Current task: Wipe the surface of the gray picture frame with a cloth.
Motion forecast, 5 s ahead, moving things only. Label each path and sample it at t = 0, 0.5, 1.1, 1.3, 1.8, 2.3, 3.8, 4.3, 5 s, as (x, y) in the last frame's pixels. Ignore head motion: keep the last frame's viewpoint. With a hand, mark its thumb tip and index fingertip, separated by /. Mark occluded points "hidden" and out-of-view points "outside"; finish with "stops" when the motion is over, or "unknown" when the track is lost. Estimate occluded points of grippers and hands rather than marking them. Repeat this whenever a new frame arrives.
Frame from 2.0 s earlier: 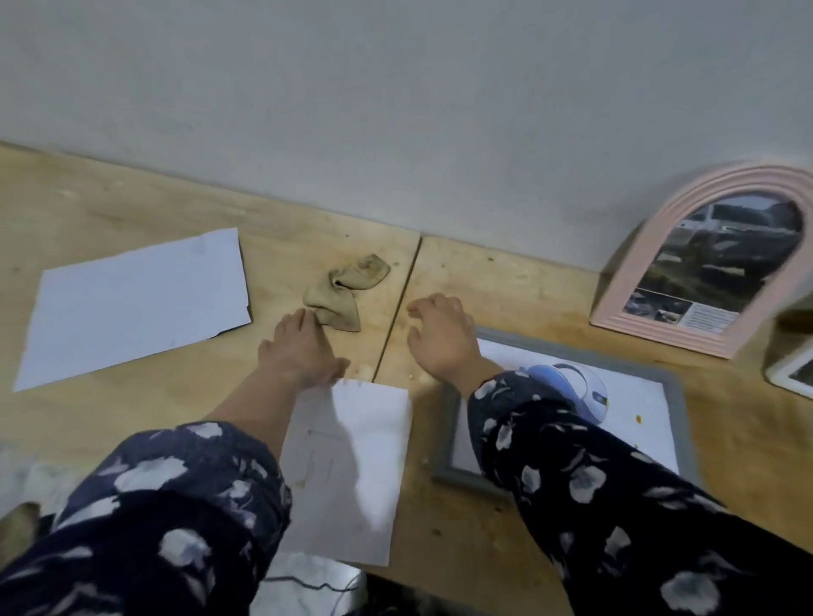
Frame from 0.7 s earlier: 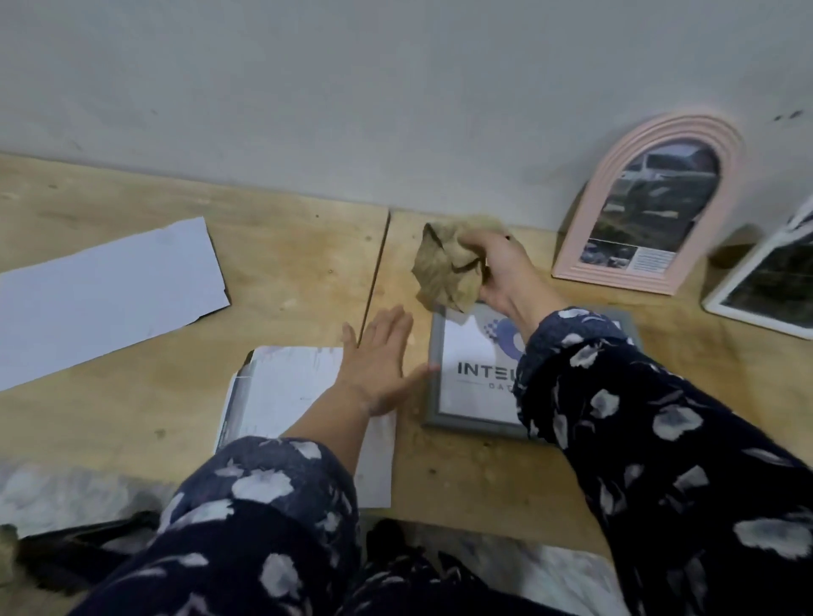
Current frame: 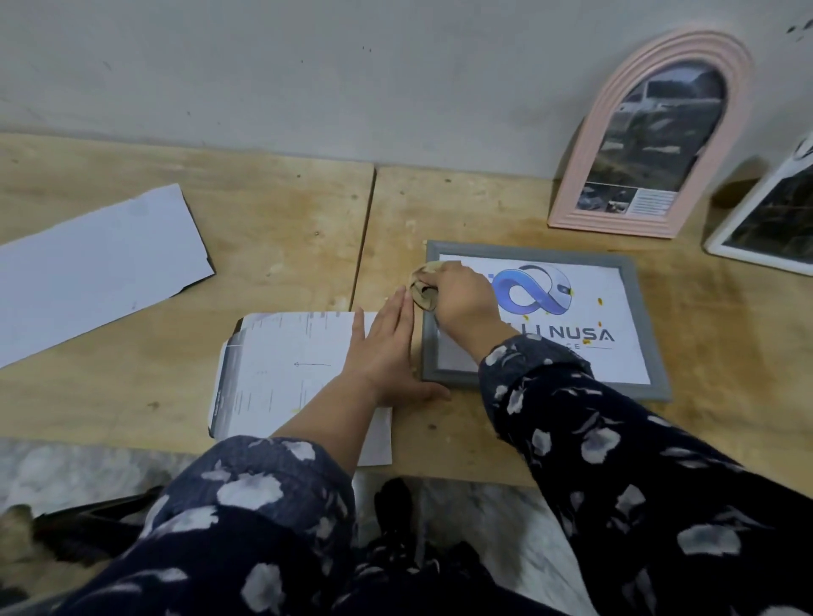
tan cloth: (424, 287) (446, 361) (461, 282) (462, 319) (508, 315) (493, 315) (528, 361) (557, 265) (556, 357)
left hand: (450, 388)/(407, 288) (450, 379)/(427, 291) (449, 396)/(441, 291) (451, 395)/(440, 291) (450, 396)/(440, 293) (447, 395)/(440, 295) (503, 319)/(492, 286) (523, 313)/(532, 273) (518, 319)/(524, 280)
right hand: (437, 287)/(418, 269) (469, 356)/(454, 352) (473, 296)/(458, 294) (482, 323)/(461, 305) (504, 298)/(494, 296) (514, 322)/(494, 312) (539, 355)/(524, 338) (577, 276)/(565, 273) (574, 355)/(552, 330)

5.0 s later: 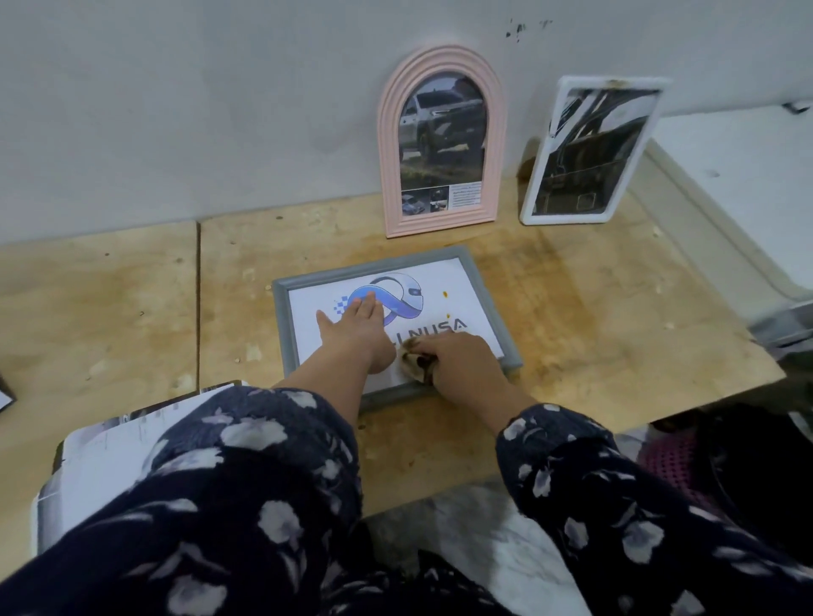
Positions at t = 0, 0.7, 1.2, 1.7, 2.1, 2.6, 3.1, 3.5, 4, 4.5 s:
tan cloth: (418, 362) (424, 279) (446, 338) (446, 243) (446, 295) (483, 335) (472, 249) (491, 304) (521, 359) (513, 357)
left hand: (377, 336)/(375, 296) (408, 337)/(406, 288) (407, 336)/(405, 288) (407, 335)/(405, 289) (409, 339)/(405, 289) (412, 343)/(406, 298) (461, 336)/(448, 273) (465, 333)/(450, 272) (466, 329)/(452, 273) (371, 351)/(349, 311)
right hand: (431, 356)/(409, 337) (435, 280)/(423, 273) (465, 337)/(441, 321) (468, 247)/(445, 240) (477, 311)/(451, 298) (501, 329)/(482, 332) (490, 244)/(472, 237) (508, 307)/(485, 289) (546, 354)/(520, 343) (536, 362)/(511, 335)

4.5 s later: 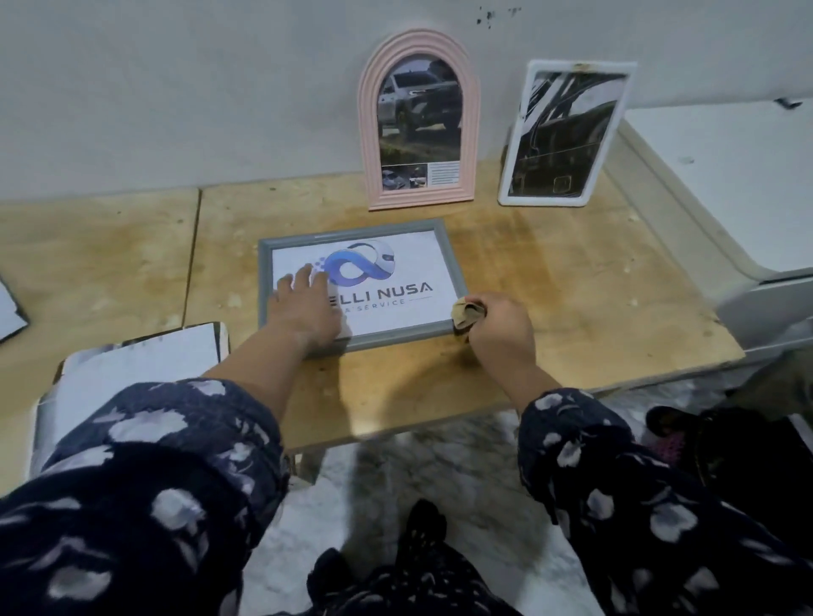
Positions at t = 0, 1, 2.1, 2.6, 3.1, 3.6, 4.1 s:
tan cloth: (466, 315) (349, 345) (379, 349) (419, 245) (429, 214) (424, 227) (388, 231)
gray picture frame: (362, 286) (359, 289) (363, 291) (368, 294) (365, 301) stops
left hand: (336, 303)/(321, 268) (262, 321)/(255, 308) (257, 326)/(238, 314) (262, 278)/(247, 273) (266, 258)/(261, 263) stops
right hand: (486, 319)/(467, 296) (359, 369)/(343, 335) (389, 337)/(359, 327) (422, 191)/(409, 216) (438, 209)/(424, 207) (423, 221)/(425, 228) (392, 224)/(390, 231)

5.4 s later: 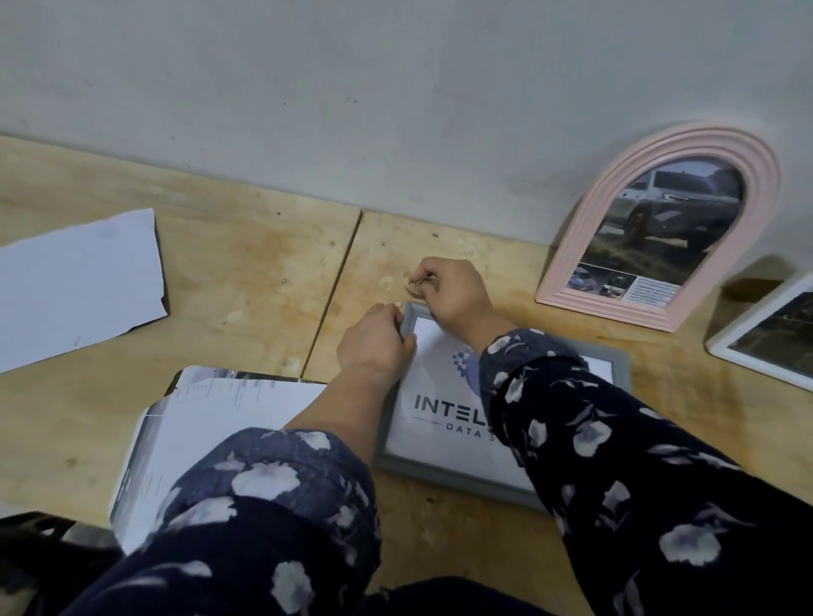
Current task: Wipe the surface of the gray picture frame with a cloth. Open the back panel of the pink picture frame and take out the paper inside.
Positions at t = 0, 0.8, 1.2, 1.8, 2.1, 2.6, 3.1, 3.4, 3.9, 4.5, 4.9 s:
tan cloth: (418, 286) (645, 391) (602, 370) (393, 312) (373, 334) stops
gray picture frame: (504, 404) (501, 407) (464, 356) (231, 205) (185, 207) (298, 172) (403, 183) (404, 183) (396, 182) stops
pink arched picture frame: (658, 230) (658, 230) (658, 230) (658, 230) (658, 230) (658, 230) (658, 230) (658, 230) (658, 230) (657, 229) (623, 234)
car brochure paper: (658, 232) (658, 232) (658, 232) (658, 232) (658, 232) (658, 232) (658, 232) (658, 232) (658, 232) (657, 230) (629, 238)
left hand: (411, 329)/(398, 324) (417, 342)/(395, 331) (351, 294)/(345, 287) outside/(5, 131) outside (125, 122)/(122, 118) (299, 128)/(293, 117) (321, 144)/(290, 144) (507, 219)/(501, 202) (627, 200)/(589, 191) (521, 182)/(481, 179)
right hand: (428, 283)/(414, 285) (654, 390)/(643, 399) (630, 341)/(617, 342) (401, 270)/(404, 265) (349, 254)/(364, 239) (431, 183)/(428, 156) (495, 227)/(518, 185) (494, 226)/(535, 195) (642, 289)/(650, 254) (730, 276)/(718, 249) (754, 222)/(737, 182)

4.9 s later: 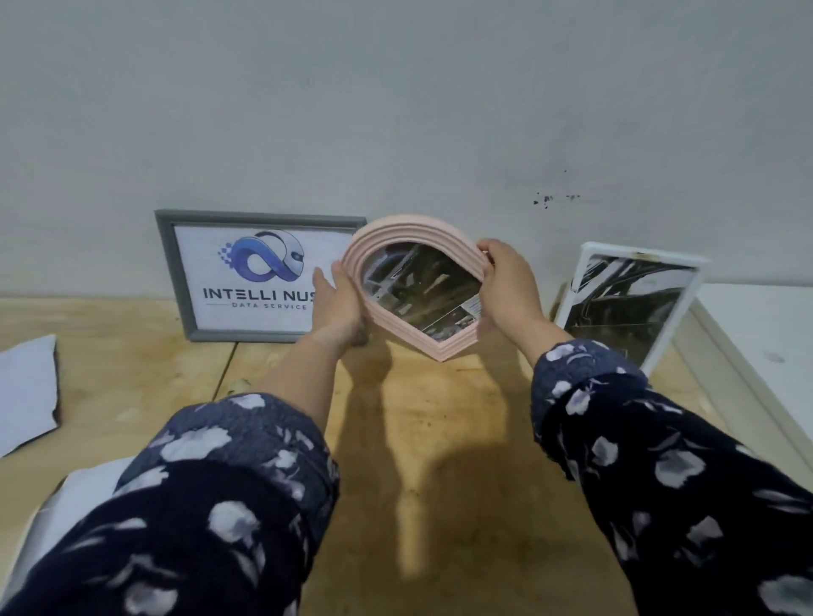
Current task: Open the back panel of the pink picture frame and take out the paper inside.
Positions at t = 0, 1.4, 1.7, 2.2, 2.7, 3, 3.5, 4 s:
pink arched picture frame: (417, 286) (396, 429) (399, 429) (401, 430) (400, 430) (402, 428) (421, 428) (421, 428)
brown arched back panel: hidden (391, 436) (395, 435) (397, 435) (394, 427) (395, 425) (452, 386) (617, 443)
car brochure paper: (420, 288) hidden hidden hidden hidden hidden (439, 458) (439, 458)
left hand: (332, 263)/(316, 265) (329, 431)/(306, 427) (338, 417)/(302, 425) (359, 429)/(319, 429) (360, 422)/(312, 418) (348, 426)/(312, 408) (403, 380)/(369, 363) (547, 444)/(518, 416)
right hand: (491, 263)/(476, 240) (433, 483)/(469, 428) (447, 498)/(474, 429) (445, 500)/(471, 432) (443, 500)/(473, 425) (445, 496)/(486, 410) (523, 426)/(545, 399) (684, 487)/(694, 464)

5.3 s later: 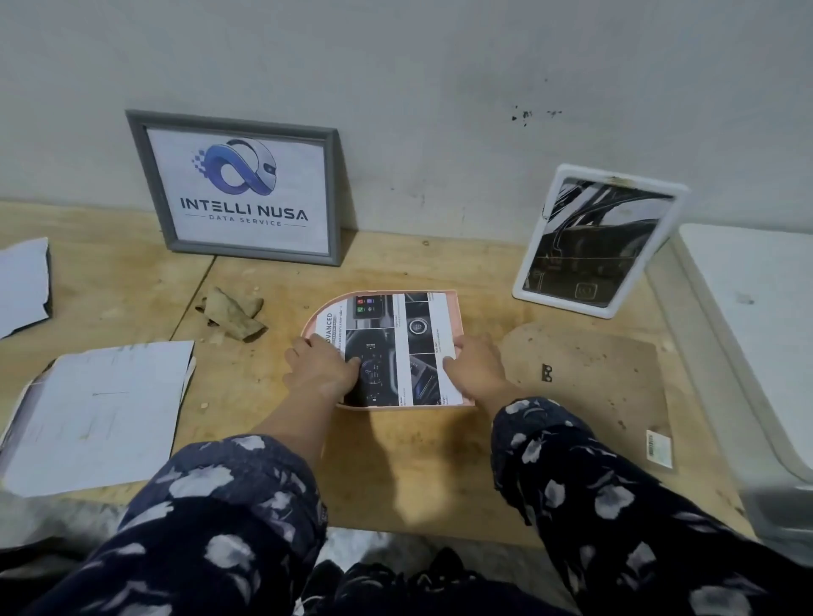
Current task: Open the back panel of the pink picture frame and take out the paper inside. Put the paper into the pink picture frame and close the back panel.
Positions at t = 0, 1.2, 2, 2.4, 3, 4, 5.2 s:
car brochure paper: (387, 349) (269, 310) (96, 319) (67, 304) (45, 291) stops
white paper with faint markings: (102, 414) (102, 414) (102, 414) (102, 414) (102, 414) (158, 405) (382, 359)
left hand: (358, 355)/(315, 339) (179, 337)/(159, 343) outside outside (47, 392)/(22, 371) (71, 425)/(26, 393) (304, 361)/(302, 336)
right hand: (447, 357)/(453, 347) (312, 311)/(308, 317) (69, 319)/(42, 315) (32, 307)/(56, 280) (161, 374)/(171, 349) (153, 385)/(162, 375) (438, 394)/(448, 367)

